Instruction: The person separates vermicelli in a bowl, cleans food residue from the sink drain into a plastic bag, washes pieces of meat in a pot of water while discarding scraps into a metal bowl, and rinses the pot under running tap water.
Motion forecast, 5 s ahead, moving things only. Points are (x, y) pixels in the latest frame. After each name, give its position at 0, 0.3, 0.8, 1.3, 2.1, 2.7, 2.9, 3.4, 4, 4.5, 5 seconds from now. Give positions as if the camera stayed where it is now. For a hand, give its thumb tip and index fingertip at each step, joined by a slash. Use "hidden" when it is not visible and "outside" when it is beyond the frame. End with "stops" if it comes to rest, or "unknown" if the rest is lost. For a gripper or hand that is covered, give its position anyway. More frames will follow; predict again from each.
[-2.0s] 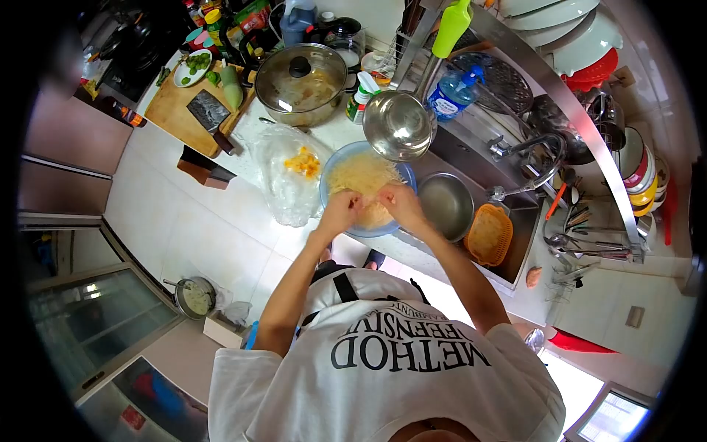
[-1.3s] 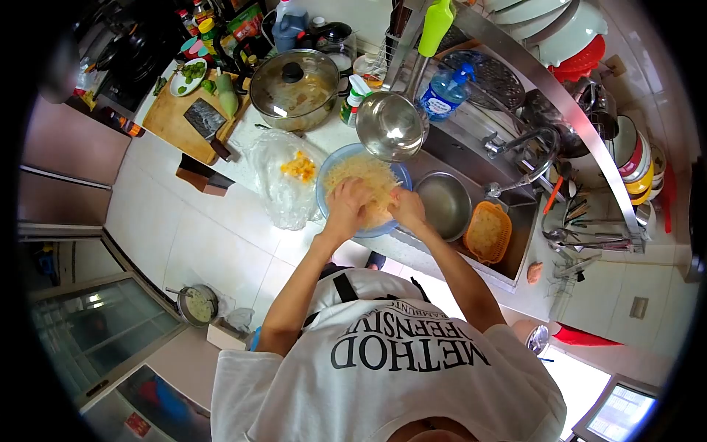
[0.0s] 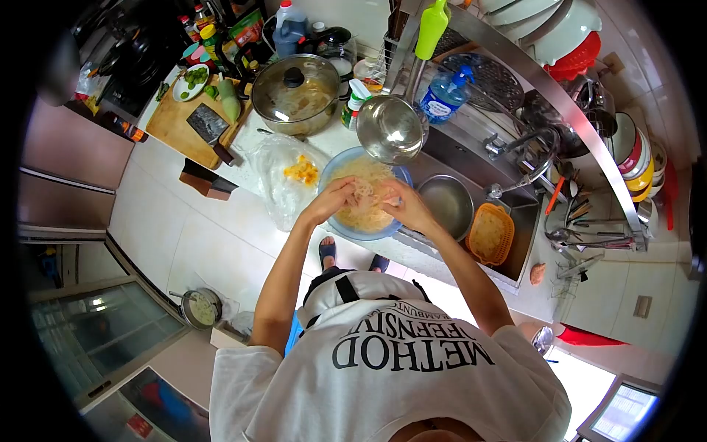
left hand: (353, 185)/(363, 186) (363, 189)/(368, 195) (354, 174)/(354, 186) (349, 165)/(352, 176) (368, 200)/(372, 184) (350, 176)/(361, 180) (352, 176)/(363, 183) (367, 190)/(375, 193) (369, 190)/(373, 195) (368, 207)/(373, 190) (359, 179)/(348, 159)
right hand: (384, 204)/(381, 183) (382, 189)/(380, 181) (390, 185)/(383, 188) (387, 186)/(385, 192) (391, 200)/(390, 201) (387, 199)/(384, 198) (390, 192)/(389, 183) (383, 185)/(381, 177) (379, 183)/(379, 180) (407, 204)/(404, 201) (384, 184)/(383, 182)

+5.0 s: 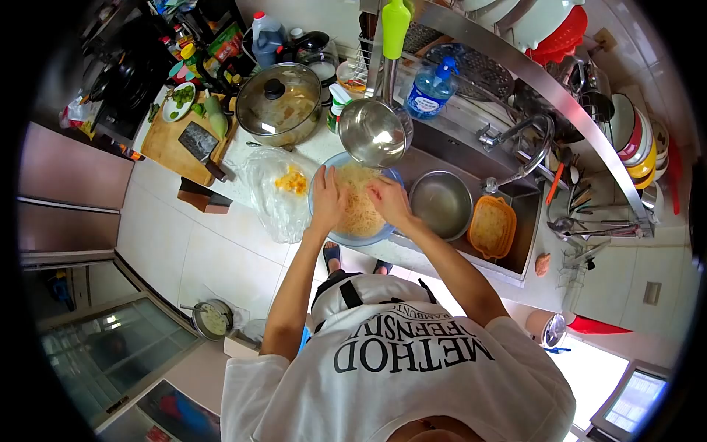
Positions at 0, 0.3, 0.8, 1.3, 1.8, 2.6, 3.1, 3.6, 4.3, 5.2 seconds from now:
left hand: (347, 187)/(334, 167) (366, 201)/(357, 181) (349, 199)/(330, 185) (365, 190)/(357, 173) (370, 216)/(361, 200) (372, 207)/(367, 190) (378, 206)/(373, 191) (394, 214)/(400, 198) (359, 210)/(361, 202) (337, 188)/(346, 189)
right hand: (371, 190)/(371, 187) (381, 202)/(377, 187) (411, 217)/(406, 202) (441, 222)/(448, 205) (424, 221)/(432, 206) (416, 197)/(413, 196) (427, 202)/(427, 199) (483, 181)/(485, 177) (421, 201)/(418, 196) (378, 182)/(369, 174)

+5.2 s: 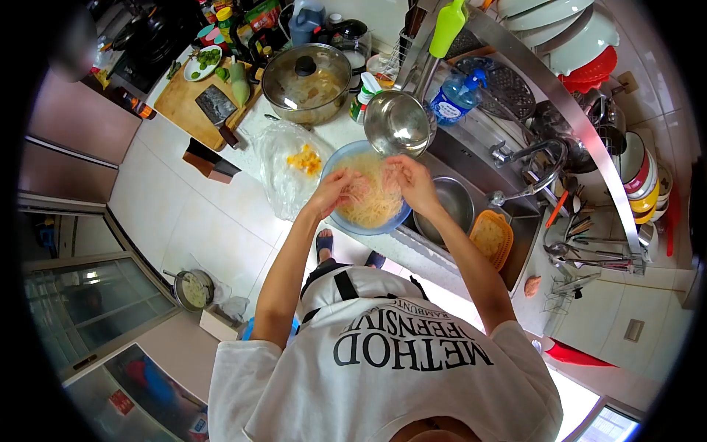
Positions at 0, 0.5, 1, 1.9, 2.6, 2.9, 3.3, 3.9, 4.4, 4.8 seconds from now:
stainless steel bowl: (444, 209) (444, 209) (444, 209) (442, 212) (444, 204) (446, 201) (443, 210) (449, 198) (457, 186) (457, 202)
left hand: (353, 172)/(361, 176) (354, 187)/(363, 171) (381, 216)/(394, 198) (409, 226)/(422, 213) (428, 222)/(444, 210) (427, 223)/(442, 211) (425, 226)/(441, 213) (426, 227)/(442, 214) (425, 228)/(443, 214) (419, 222)/(438, 209)
right hand: (396, 173)/(389, 163) (400, 184)/(391, 174) (442, 235)/(450, 219) (461, 218)/(463, 208) (461, 200)/(464, 190) (459, 200)/(463, 183) (467, 216)/(473, 209) (462, 220)/(463, 218) (474, 214)/(487, 187) (475, 228)/(484, 205)

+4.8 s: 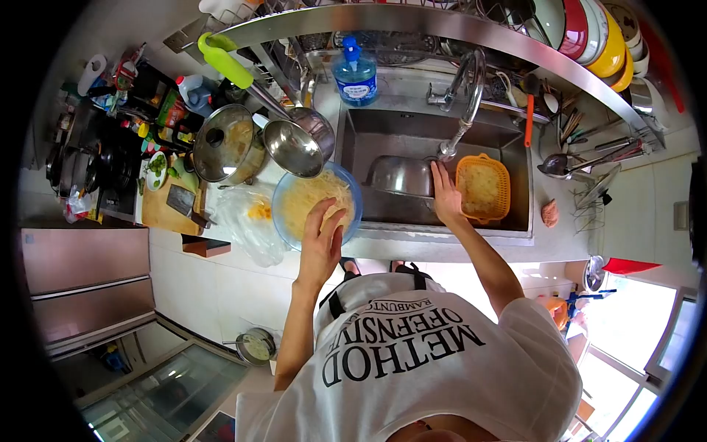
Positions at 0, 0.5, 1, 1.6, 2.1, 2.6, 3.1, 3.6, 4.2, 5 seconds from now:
stainless steel bowl: (402, 177) (414, 175) (415, 178) (428, 165) (478, 166) (475, 178) (534, 240) (556, 234) stops
left hand: (339, 230)/(345, 211) (289, 196)/(341, 185) (311, 213)/(332, 202) (323, 216)/(338, 209) (315, 218)/(329, 211) (306, 220)/(319, 213) (320, 223)/(332, 217) (369, 216)/(377, 211) (385, 214)/(384, 211) (390, 211)/(385, 212)
right hand: (441, 189)/(435, 163) (458, 197)/(455, 168) (450, 193)/(452, 169) (457, 176)/(462, 172) (507, 183)/(515, 176) (502, 185)/(509, 177) (529, 275)/(529, 273) (529, 258)/(524, 256) (453, 212)/(456, 212) (433, 178)/(437, 167)

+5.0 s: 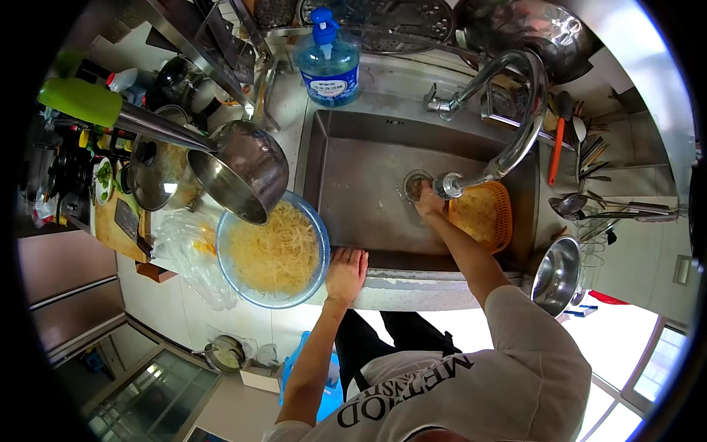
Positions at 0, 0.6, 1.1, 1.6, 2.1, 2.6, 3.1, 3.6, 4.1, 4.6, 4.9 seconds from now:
right hand: (420, 198)/(426, 184) (415, 201)/(416, 196) (441, 182)/(446, 171) (378, 172)/(372, 151) (398, 194)/(403, 172) (394, 224)/(384, 206) (405, 216)/(402, 207) (441, 233)/(443, 229) (425, 213)/(422, 200) (425, 205)/(438, 192) (421, 215)/(428, 194)

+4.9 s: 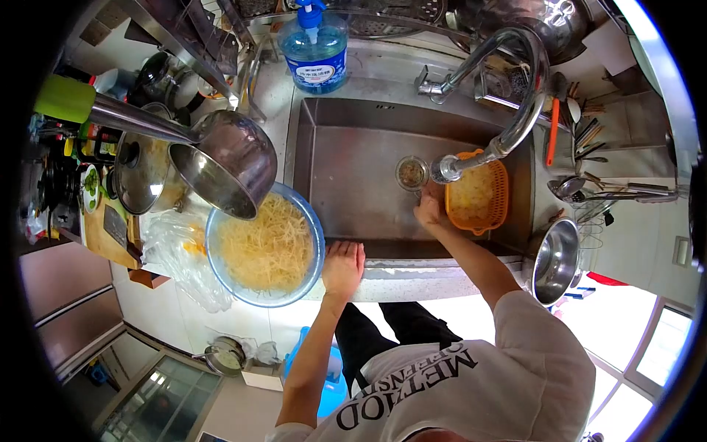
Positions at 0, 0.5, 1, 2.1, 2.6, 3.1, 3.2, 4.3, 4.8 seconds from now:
round metal sink strainer: (411, 172) (412, 171) (412, 172) (349, 196) (349, 196) (349, 196) (349, 196) (349, 196) hidden
right hand: (415, 202)/(422, 180) (407, 198)/(409, 186) (411, 190)/(412, 183) (392, 186)/(394, 177) (385, 170)/(385, 165) (349, 193)/(342, 189) (347, 193)/(342, 188) (329, 205)/(322, 196) (334, 202)/(330, 197)

